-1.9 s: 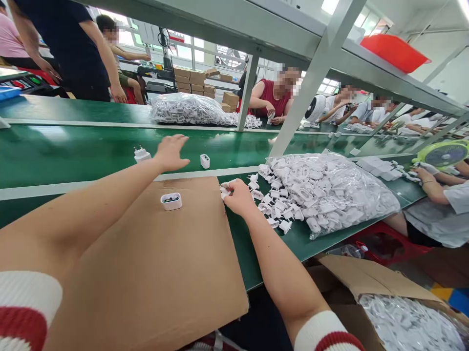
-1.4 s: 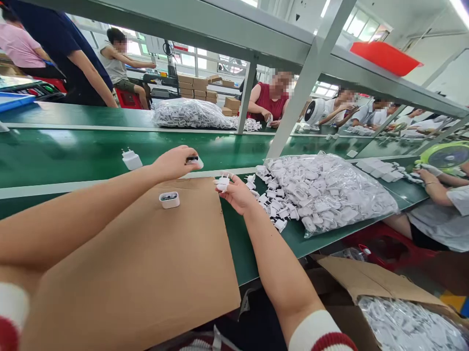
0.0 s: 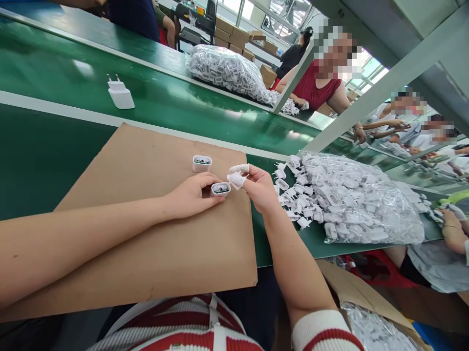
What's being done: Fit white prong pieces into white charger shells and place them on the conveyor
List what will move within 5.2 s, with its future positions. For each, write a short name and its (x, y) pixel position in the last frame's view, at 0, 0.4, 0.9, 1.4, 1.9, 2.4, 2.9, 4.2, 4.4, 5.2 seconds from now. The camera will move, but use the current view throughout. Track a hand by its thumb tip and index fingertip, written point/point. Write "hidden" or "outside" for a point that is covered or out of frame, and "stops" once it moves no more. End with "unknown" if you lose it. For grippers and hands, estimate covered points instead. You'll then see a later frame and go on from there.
white charger shell: (221, 189) (218, 190) (217, 191) (219, 191) (224, 194) (169, 107) (172, 100) (135, 99) stops
white charger shell: (202, 164) (202, 164) (202, 164) (202, 164) (202, 164) (202, 164) (202, 164) (213, 177) (218, 191) (216, 193)
white prong piece: (237, 179) (229, 184) (223, 186) (221, 187) (225, 187) (167, 100) (168, 92) (131, 87) stops
white prong piece: hidden hidden hidden hidden hidden hidden (276, 173) (259, 176) (253, 180) (229, 187)
left hand: (225, 199)/(225, 189) (225, 199)/(225, 192) (225, 198)/(224, 194) (226, 198)/(220, 195) (228, 202)/(221, 195) (180, 116)/(170, 112) (191, 97)/(181, 99) (215, 188)/(211, 174) (217, 200)/(220, 185) (217, 203)/(219, 191)
right hand: (232, 179)/(232, 170) (227, 185)/(228, 178) (233, 188)/(234, 194) (236, 188)/(231, 192) (225, 188)/(228, 165) (270, 185)/(267, 177) (267, 178)/(257, 169) (244, 174)/(243, 166) (240, 178)/(241, 164) (226, 183)/(228, 176)

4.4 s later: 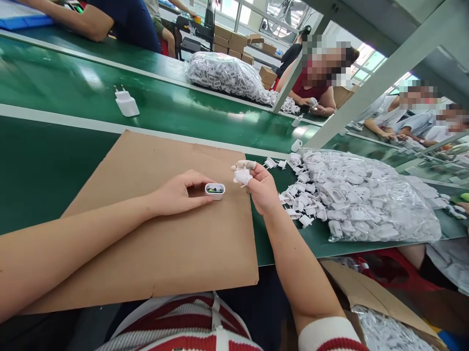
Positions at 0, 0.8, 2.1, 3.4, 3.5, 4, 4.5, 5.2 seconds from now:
white charger shell: (215, 190) (215, 192) (215, 192) (185, 115) (182, 113) (156, 111) stops
white charger shell: (297, 145) (297, 145) (297, 145) (297, 145) (297, 145) (253, 122) (242, 175) (222, 190)
white prong piece: (243, 176) (226, 184) (215, 187) (184, 108) (180, 106) (153, 102) stops
white prong piece: hidden hidden hidden (246, 165) (245, 162) (242, 161) (252, 160) (229, 187)
left hand: (215, 200)/(218, 185) (215, 202)/(218, 191) (216, 200)/(213, 197) (194, 123)/(182, 115) (193, 121)/(176, 109) (235, 131)/(226, 128) (229, 181)/(224, 174) (227, 199)/(223, 193)
right hand: (236, 177)/(237, 164) (222, 183)/(225, 175) (228, 190)/(216, 188) (246, 172)/(244, 161) (246, 170)/(241, 160) (241, 160)/(240, 158) (250, 158)/(249, 154) (235, 189)/(230, 191)

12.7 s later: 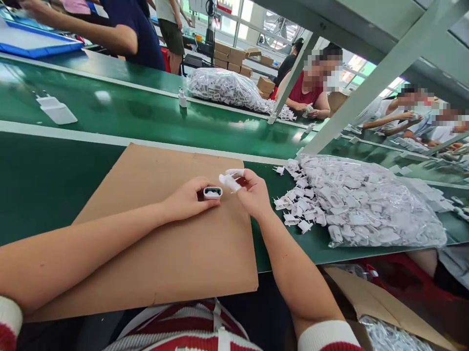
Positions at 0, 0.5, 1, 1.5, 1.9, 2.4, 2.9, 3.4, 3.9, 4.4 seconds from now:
white charger shell: (213, 193) (212, 194) (208, 191) (210, 192) (210, 190) (208, 157) (196, 126) (176, 127) stops
white charger shell: hidden (276, 144) (276, 144) (276, 144) (276, 144) (276, 144) (276, 144) (276, 144) (264, 140) (269, 132)
white prong piece: (230, 182) (232, 184) (231, 184) (215, 188) (213, 184) (206, 150) (192, 122) (173, 119) stops
left hand: (220, 202)/(217, 193) (208, 205)/(222, 183) (214, 204)/(214, 189) (218, 202)/(207, 194) (216, 201)/(208, 194) (221, 167)/(211, 158) (213, 127)/(195, 110) (246, 145)/(250, 128) (248, 146)/(248, 137) (251, 142)/(251, 138)
right hand: (226, 182)/(226, 175) (225, 181)/(228, 174) (227, 184)/(226, 177) (220, 194)/(210, 193) (220, 193)/(211, 192) (255, 168)/(269, 157) (266, 175)/(266, 168) (262, 169)/(263, 160) (263, 164)/(265, 152) (264, 160)/(268, 152)

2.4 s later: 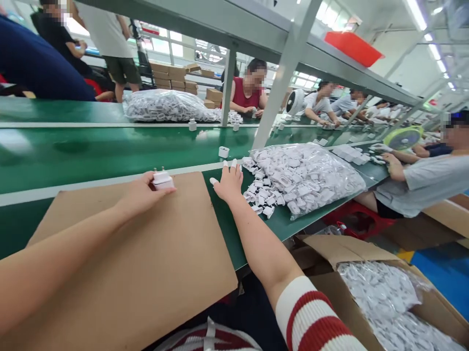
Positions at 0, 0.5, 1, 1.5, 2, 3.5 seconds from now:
white charger shell: (163, 182) (142, 156) (119, 163) stops
white charger shell: (224, 152) (224, 152) (224, 152) (208, 153) (202, 147) (153, 217)
white prong piece: (160, 175) (138, 152) (113, 156) stops
white prong piece: hidden hidden (220, 171) (220, 167) (219, 164) (181, 207)
left hand: (177, 188)/(166, 182) (159, 152)/(135, 141) (203, 159)/(202, 142) (205, 160)/(203, 151) (204, 155)/(204, 152) (188, 217)/(182, 217)
right hand: (213, 178)/(224, 164) (227, 180)/(226, 174) (221, 177)/(220, 169) (218, 172)/(217, 161) (217, 169)/(218, 161) (189, 209)/(184, 213)

